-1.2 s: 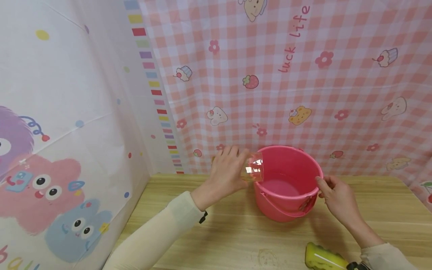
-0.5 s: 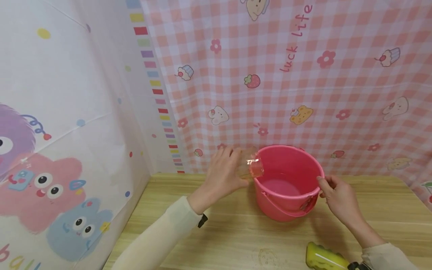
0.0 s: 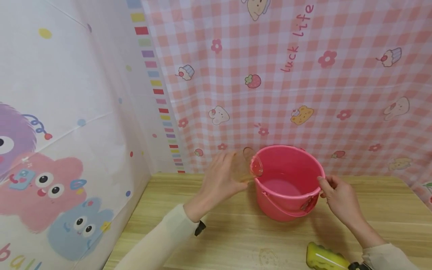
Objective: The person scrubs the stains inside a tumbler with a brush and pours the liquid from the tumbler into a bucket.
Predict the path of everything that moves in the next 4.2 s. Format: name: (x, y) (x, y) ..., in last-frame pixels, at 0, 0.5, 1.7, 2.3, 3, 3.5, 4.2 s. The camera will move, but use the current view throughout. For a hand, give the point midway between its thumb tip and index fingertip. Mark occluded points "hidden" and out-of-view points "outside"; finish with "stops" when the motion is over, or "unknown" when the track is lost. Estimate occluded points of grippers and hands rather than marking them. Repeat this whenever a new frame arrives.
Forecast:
clear amber tumbler: (244, 167) (242, 170) (246, 201) (254, 219) (265, 234) (270, 242) (271, 245)
left hand: (241, 166) (241, 173) (249, 200) (257, 216) (267, 231) (272, 238) (273, 240)

